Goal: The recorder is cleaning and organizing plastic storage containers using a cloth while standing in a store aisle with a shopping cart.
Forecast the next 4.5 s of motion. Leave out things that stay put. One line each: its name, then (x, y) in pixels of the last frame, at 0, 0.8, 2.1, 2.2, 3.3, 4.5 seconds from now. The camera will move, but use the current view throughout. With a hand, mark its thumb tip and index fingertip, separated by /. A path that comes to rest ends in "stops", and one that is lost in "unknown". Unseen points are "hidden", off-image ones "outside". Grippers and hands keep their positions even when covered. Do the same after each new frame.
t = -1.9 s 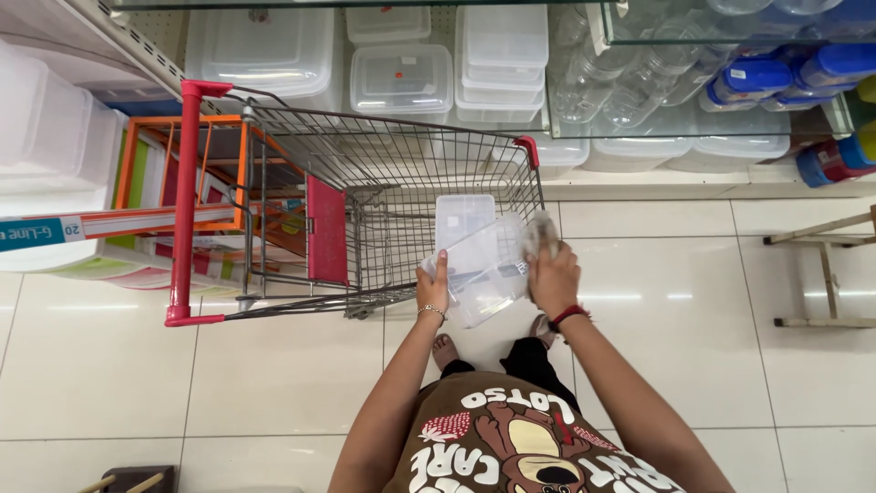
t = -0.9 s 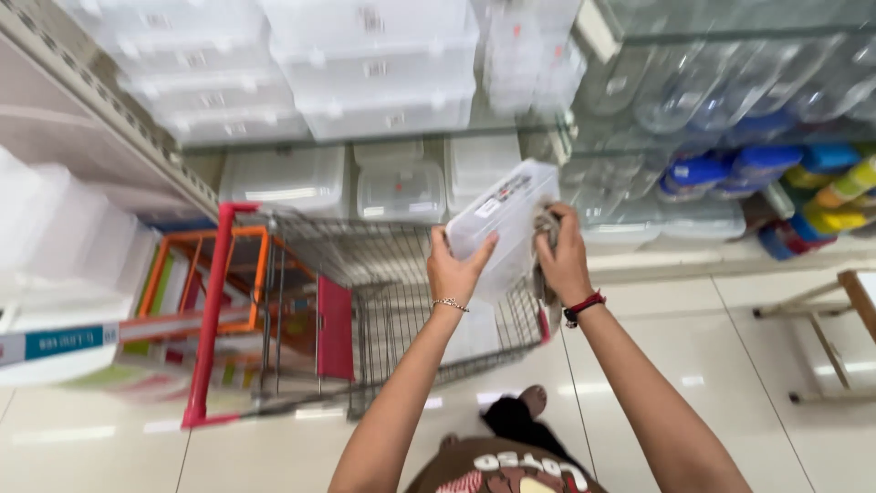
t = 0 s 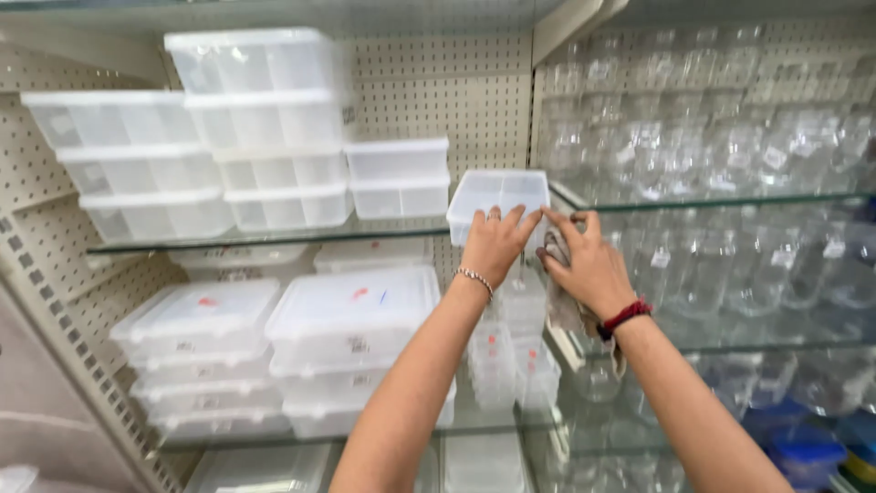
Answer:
grey-beige cleaning cloth: (564, 281) (528, 234) outside outside outside outside
clear plastic divided container: (498, 203) (480, 197) hidden hidden hidden hidden
left hand: (518, 234)/(537, 210) (488, 232)/(430, 181) outside outside outside outside
right hand: (542, 255)/(547, 208) (500, 199)/(516, 189) outside outside outside outside

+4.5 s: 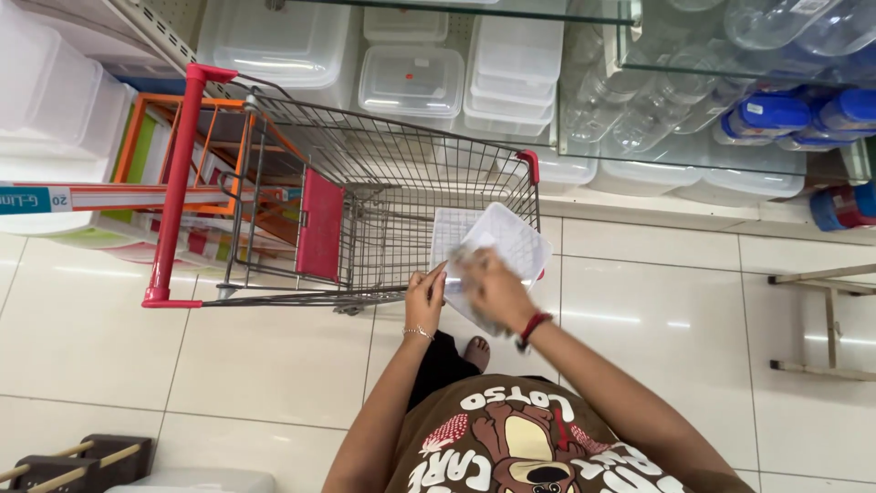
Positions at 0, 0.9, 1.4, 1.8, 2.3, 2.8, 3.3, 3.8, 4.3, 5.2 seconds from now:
grey-beige cleaning cloth: (469, 274) (516, 243) (504, 205) (545, 261) (486, 286) (561, 256) (482, 246) (554, 220) (518, 237) (473, 261)
clear plastic divided container: (498, 263) (483, 260) (485, 262) (488, 262) (498, 255) (509, 264) (536, 250) (516, 256) (523, 255) (525, 251)
left hand: (442, 278)/(443, 265) (446, 274)/(446, 257) (446, 273)/(448, 258) (442, 266)/(448, 256) (448, 262)/(452, 258) (497, 301)/(476, 227) (497, 271)/(468, 236) (526, 278)/(495, 239) (512, 283)/(489, 242) (487, 284)/(480, 262)
right hand: (471, 287)/(457, 262) (504, 242)/(502, 215) (499, 232)/(494, 204) (535, 255)/(534, 239) (486, 312)/(489, 290) (531, 269)/(531, 245) (471, 269)/(485, 246) (541, 230)/(549, 217) (498, 266)/(514, 231) (471, 284)/(468, 259)

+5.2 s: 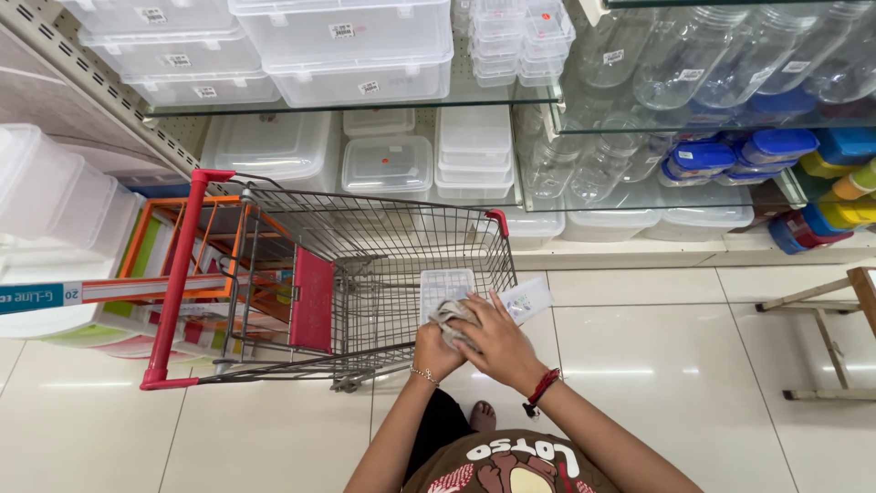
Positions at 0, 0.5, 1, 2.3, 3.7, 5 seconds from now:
grey-beige cleaning cloth: (456, 322) (508, 281) (467, 314) (482, 278) outside outside
clear plastic divided container: (506, 307) (482, 317) (496, 313) (504, 294) outside outside
left hand: (475, 343)/(466, 323) (485, 340)/(462, 310) (463, 360)/(438, 325) (498, 325)/(477, 293) outside outside
right hand: (456, 343)/(451, 320) (504, 304)/(504, 279) (468, 328)/(473, 284) (489, 297)/(490, 260) outside outside

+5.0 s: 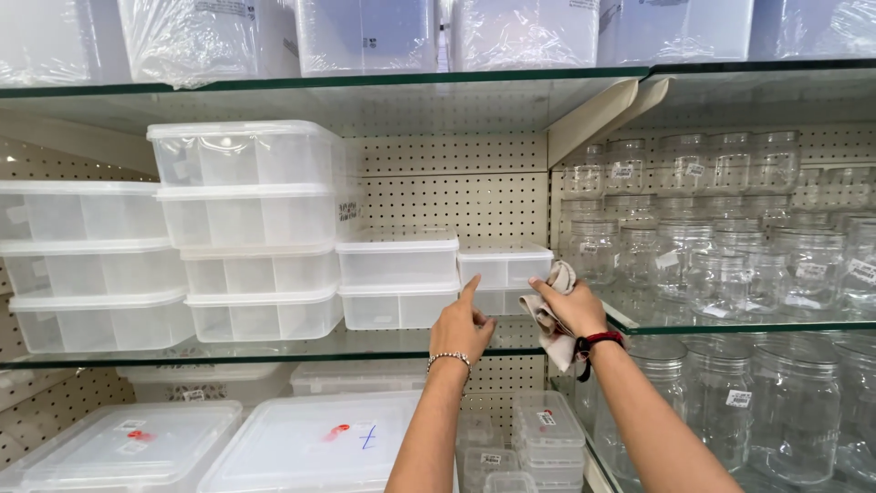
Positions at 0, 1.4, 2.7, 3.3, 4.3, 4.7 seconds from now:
grey-beige cleaning cloth: (550, 312) outside outside outside outside outside
left hand: (493, 324)/(477, 275) outside outside outside outside outside
right hand: (534, 282)/(563, 294) outside outside outside outside outside

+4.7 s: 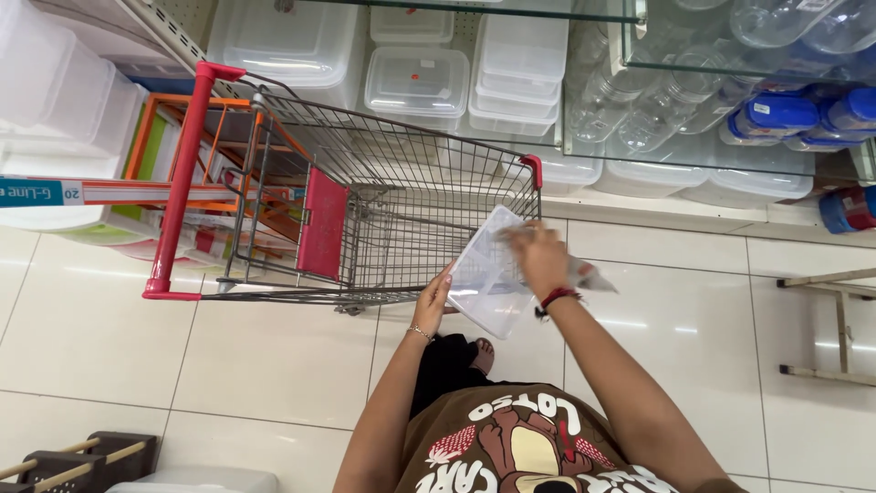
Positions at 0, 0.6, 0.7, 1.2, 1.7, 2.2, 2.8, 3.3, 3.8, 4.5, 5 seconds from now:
grey-beige cleaning cloth: (547, 257) (549, 262) (550, 259) (544, 254) (559, 261) (562, 310) (510, 323) (521, 254) (475, 293) (490, 264) (534, 243)
left hand: (448, 276)/(455, 262) (448, 274)/(452, 258) (449, 275)/(454, 259) (449, 273)/(454, 257) (443, 268)/(451, 255) (445, 267)/(453, 256) (443, 266)/(451, 254) (443, 264)/(452, 254) (448, 267)/(455, 252) (454, 266)/(460, 255) (490, 346)/(520, 306)
right hand: (512, 244)/(510, 237) (502, 250)/(483, 234) (503, 243)/(486, 228) (501, 249)/(490, 232) (525, 240)/(511, 217) (538, 288)/(530, 286) (479, 312)/(478, 302) (487, 235)/(490, 225) (471, 299)/(460, 278) (482, 274)/(479, 242) (522, 245)/(538, 222)

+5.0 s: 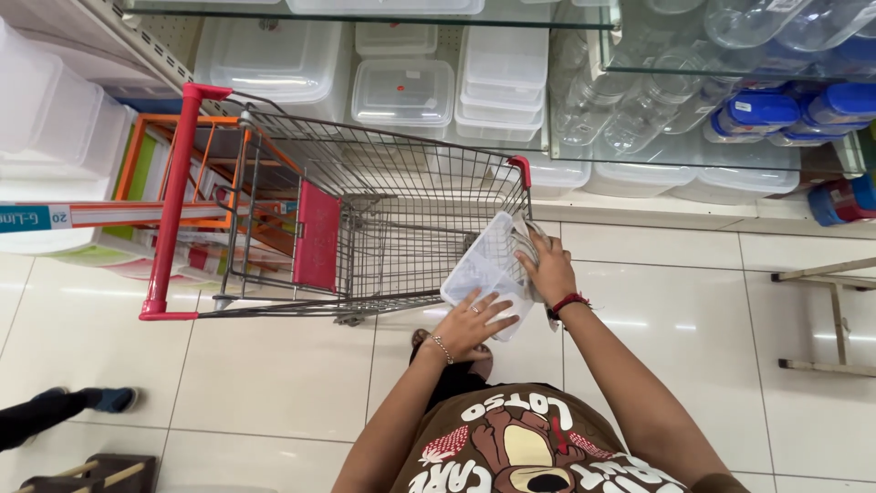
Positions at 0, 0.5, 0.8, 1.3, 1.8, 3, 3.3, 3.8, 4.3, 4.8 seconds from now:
grey-beige cleaning cloth: (527, 253) (580, 243) (597, 237) (488, 290) (529, 250) (519, 256) (550, 230) (605, 219) (510, 254) (535, 238)
clear plastic divided container: (493, 274) (528, 284) (528, 271) (538, 269) (535, 263) (535, 259) (524, 265) (528, 256) (527, 248) (516, 251)
left hand: (488, 357)/(517, 317) (508, 322)/(517, 284) (504, 305)/(495, 271) (511, 316)/(500, 286) (514, 304)/(498, 270) (516, 301)/(499, 271) (504, 313)/(492, 275) (523, 275)/(503, 242) stops
right hand: (516, 256)/(530, 232) (583, 224)/(588, 225) (605, 221)/(613, 215) (486, 308)/(474, 288) (527, 270)/(533, 236) (517, 281)/(515, 250) (543, 246)/(551, 217) (603, 216)/(618, 193) (508, 271)/(506, 247) (534, 252)/(536, 225)

